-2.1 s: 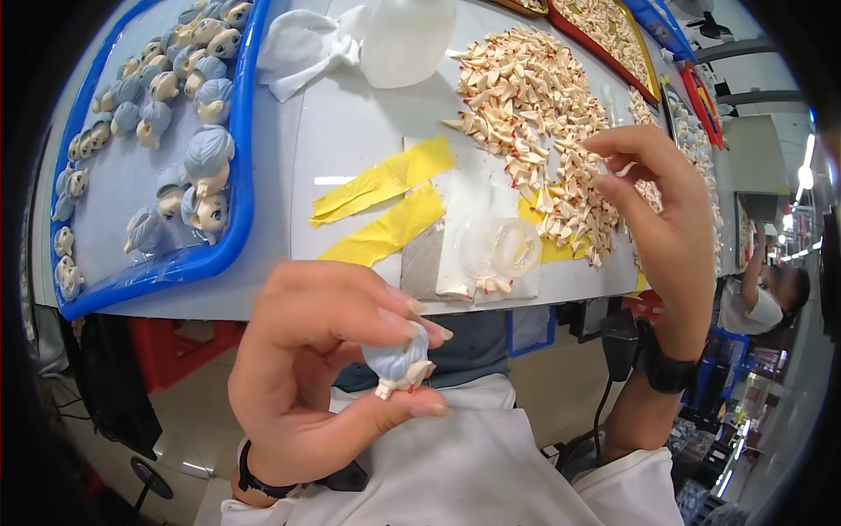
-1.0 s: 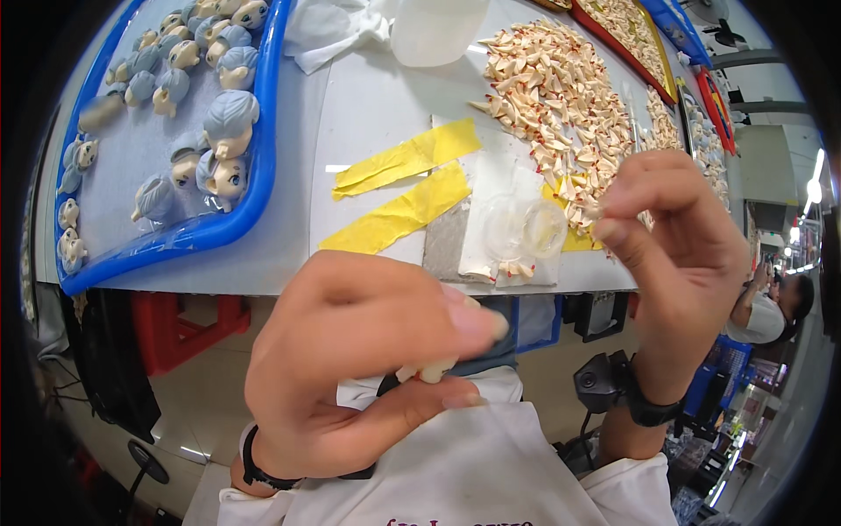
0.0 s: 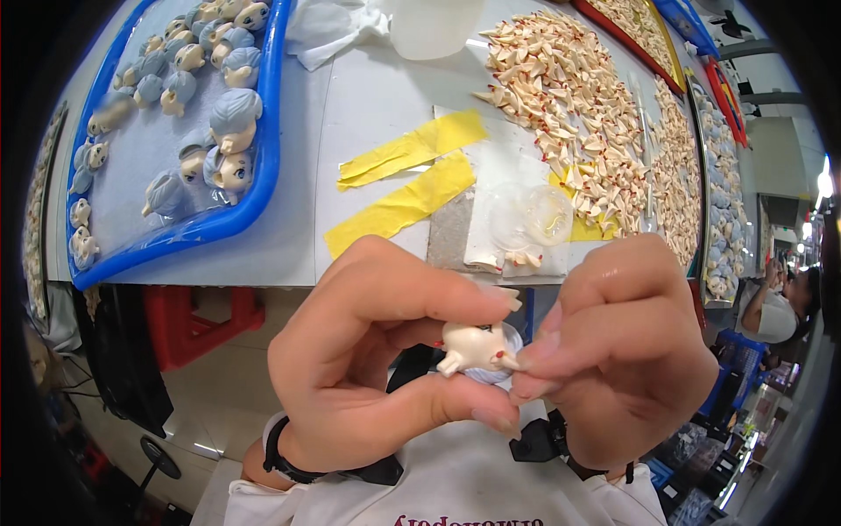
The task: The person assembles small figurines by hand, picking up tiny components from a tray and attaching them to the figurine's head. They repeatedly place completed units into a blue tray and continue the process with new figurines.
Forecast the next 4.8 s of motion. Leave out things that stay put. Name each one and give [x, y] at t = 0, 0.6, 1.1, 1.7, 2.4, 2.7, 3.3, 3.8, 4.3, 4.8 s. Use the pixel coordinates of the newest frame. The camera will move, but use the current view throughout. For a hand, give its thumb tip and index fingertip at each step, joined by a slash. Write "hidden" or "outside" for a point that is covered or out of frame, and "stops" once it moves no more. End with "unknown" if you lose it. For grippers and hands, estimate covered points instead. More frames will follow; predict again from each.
blue-haired figurine head: [476, 350] [464, 349] [690, 277] [740, 252] hidden hidden hidden hidden hidden hidden
blue-haired figurine head: hidden hidden hidden hidden [164, 148] [109, 172] [331, 298] [432, 315] [439, 325] [490, 382]
cream pointed ear with red earring: hidden hidden hidden hidden hidden [699, 171] [717, 208] [552, 214] [559, 218] [505, 388]
left hand: [519, 443]/[467, 294] [494, 440]/[443, 285] [503, 382]/[530, 348] [90, 208]/[102, 174] [151, 175]/[151, 135] [102, 190]/[106, 136] [363, 352]/[314, 244] [464, 395]/[419, 260] [477, 405]/[439, 281] [511, 409]/[489, 342]
right hand: [502, 371]/[548, 353] [512, 359]/[528, 359] [490, 434]/[519, 292] [739, 251]/[742, 239] [687, 199]/[688, 188] [712, 193]/[711, 172] [722, 215]/[723, 199] [590, 212]/[597, 193] [569, 222]/[591, 194] [519, 355]/[543, 367]

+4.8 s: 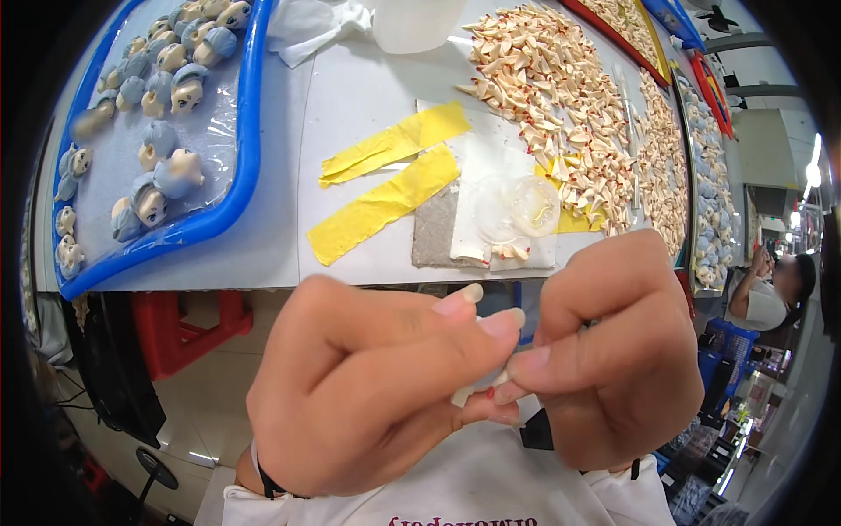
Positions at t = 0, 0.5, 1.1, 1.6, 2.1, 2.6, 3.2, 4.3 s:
blue-haired figurine head: [484, 377] [383, 292] [363, 282] [391, 324] [414, 319] [435, 324] [438, 334] hidden
cream pointed ear with red earring: [499, 383] [406, 311] [384, 300] [418, 329] [404, 329] [388, 328] [396, 346] hidden
cream pointed ear with red earring: hidden hidden hidden [656, 198] [557, 223] [532, 328] [483, 337] hidden
left hand: [506, 404]/[482, 336] [415, 337]/[366, 249] [397, 327]/[351, 243] [450, 374]/[382, 263] [446, 423]/[411, 352] [486, 420]/[417, 261] [488, 406]/[409, 284] [126, 175]/[124, 123]
right hand: [512, 349]/[537, 359] [595, 125]/[565, 81] [625, 106]/[615, 87] [654, 204]/[675, 182] [589, 221]/[587, 214] [527, 350]/[567, 311] [476, 363]/[517, 294] [697, 194]/[699, 155]

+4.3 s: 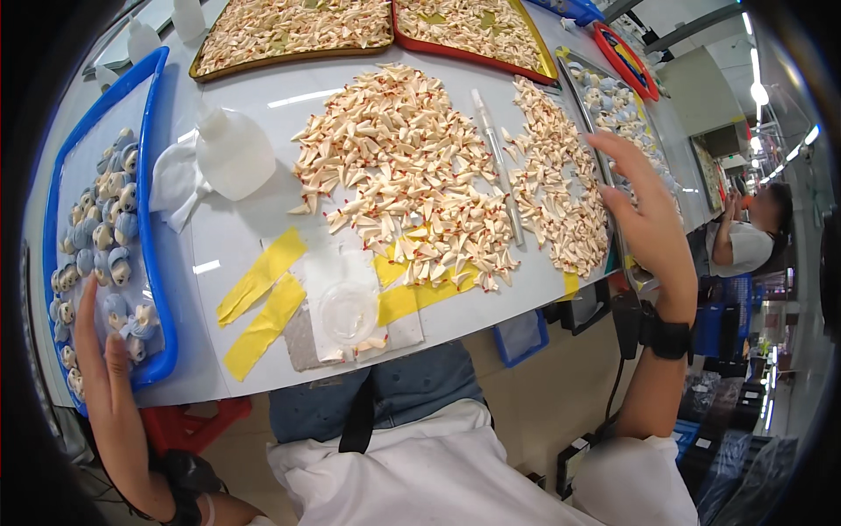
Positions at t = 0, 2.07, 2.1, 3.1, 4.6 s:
blue-haired figurine head: hidden [245, 410] [247, 410] [351, 449] [270, 407]
cream pointed ear with red earring: hidden [377, 315] [375, 316] [360, 452] [284, 415]
left hand: [105, 331]/[91, 284] [264, 463]/[236, 381] [267, 454]/[239, 374] [383, 467]/[322, 424] [327, 442]/[242, 384]
right hand: [612, 190]/[602, 148] [421, 293]/[394, 287] [422, 293]/[395, 288] [359, 428]/[370, 446] [529, 163]/[536, 148]

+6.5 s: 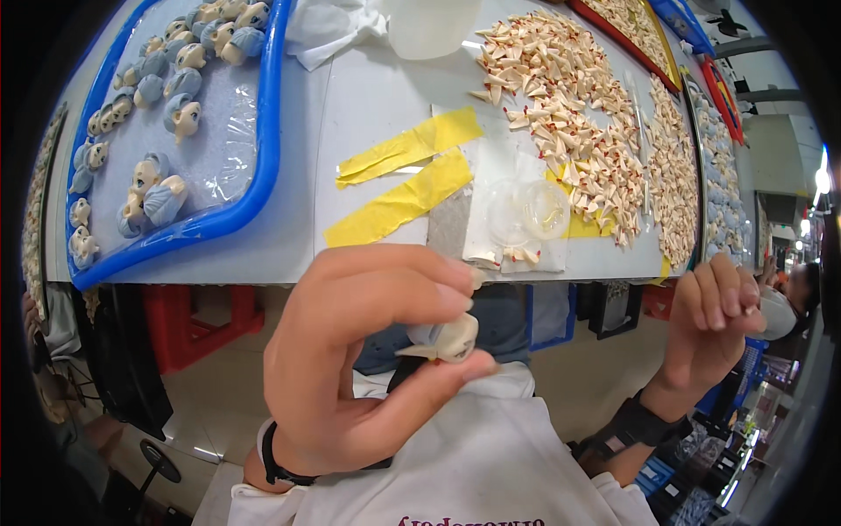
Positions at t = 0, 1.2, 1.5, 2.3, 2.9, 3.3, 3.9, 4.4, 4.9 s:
blue-haired figurine head: [444, 337] [451, 361] [436, 338] [471, 334] [459, 327] [474, 344] [520, 336] [731, 239] hidden
cream pointed ear with red earring: [418, 352] hidden hidden [430, 338] [420, 330] [435, 352] hidden hidden hidden
cream pointed ear with red earring: hidden [568, 214] [565, 218] [575, 213] [575, 279] [508, 341] [543, 337] hidden hidden
left hand: [474, 363]/[457, 309] [477, 407]/[463, 348] [468, 402]/[455, 319] [522, 403]/[445, 247] [513, 411]/[434, 249] [493, 429]/[453, 295] [507, 368]/[519, 335] [232, 258]/[173, 192] [148, 175]/[147, 127]
right hand: [747, 319]/[749, 298] [596, 228]/[602, 205] [595, 227]/[603, 207] [612, 228]/[622, 203] [570, 290]/[607, 259] [520, 354]/[532, 328] [515, 398]/[541, 276] [733, 236]/[736, 219] [698, 219]/[701, 202]

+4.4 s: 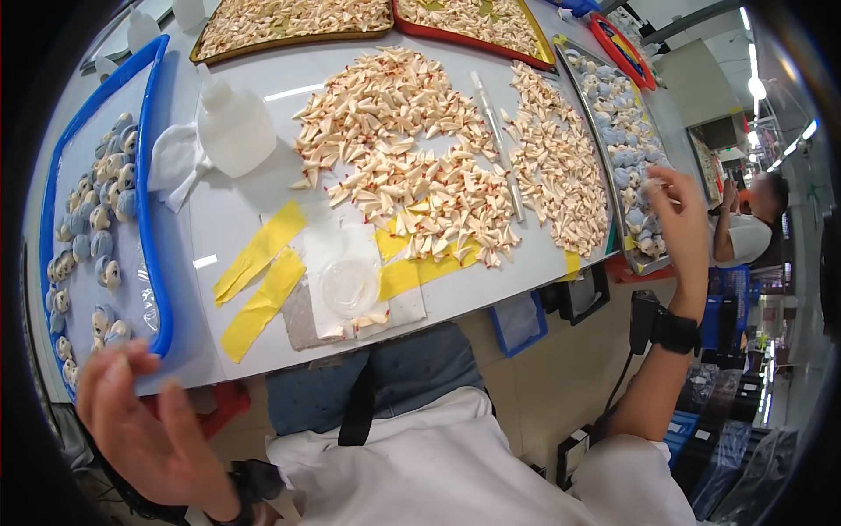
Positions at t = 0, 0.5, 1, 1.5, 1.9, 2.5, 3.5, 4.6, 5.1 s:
blue-haired figurine head: hidden hidden hidden [143, 380] [194, 403] [236, 395] [284, 394] [244, 383] [238, 370]
left hand: [163, 383]/[115, 355] [100, 328]/[88, 287] [106, 278]/[105, 251] [170, 409]/[121, 367] [222, 455]/[178, 391] [257, 411]/[226, 372] [303, 408]/[286, 370] [265, 404]/[228, 366] [255, 396]/[218, 357]
right hand: [653, 190]/[652, 170] [597, 193]/[594, 174] [607, 165]/[606, 163] [615, 182]/[614, 173] [627, 205]/[631, 199] [591, 247]/[595, 234] [586, 264]/[587, 256] [604, 251]/[601, 250] [609, 202]/[601, 202]

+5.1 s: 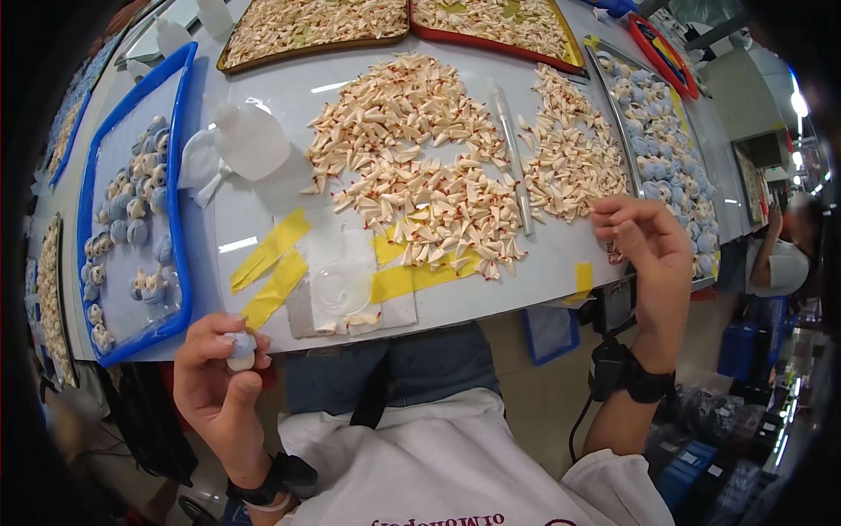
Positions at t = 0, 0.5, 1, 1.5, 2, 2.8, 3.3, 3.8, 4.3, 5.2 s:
blue-haired figurine head: [240, 350] [250, 359] [250, 378] [251, 373] [306, 404] [276, 377] [268, 375] [260, 373] [263, 369] [262, 384]
cream pointed ear with red earring: hidden [568, 240] [362, 288] [358, 286] [318, 417] [289, 380] hidden hidden hidden hidden
left hand: [251, 374]/[226, 337] [260, 396]/[237, 342] [267, 437]/[246, 347] [275, 427]/[254, 337] [327, 436]/[292, 375] [303, 404]/[265, 347] [284, 407]/[268, 344] [275, 394]/[259, 345] [289, 399]/[261, 347] [294, 405]/[256, 366]
right hand: [628, 219]/[621, 218] [574, 237]/[582, 218] [398, 272]/[371, 261] [398, 277]/[369, 261] [331, 405]/[321, 408] [457, 199]/[439, 182] [504, 166]/[502, 161] [530, 192]/[531, 177] [540, 250]/[535, 226] [465, 255]/[475, 243]

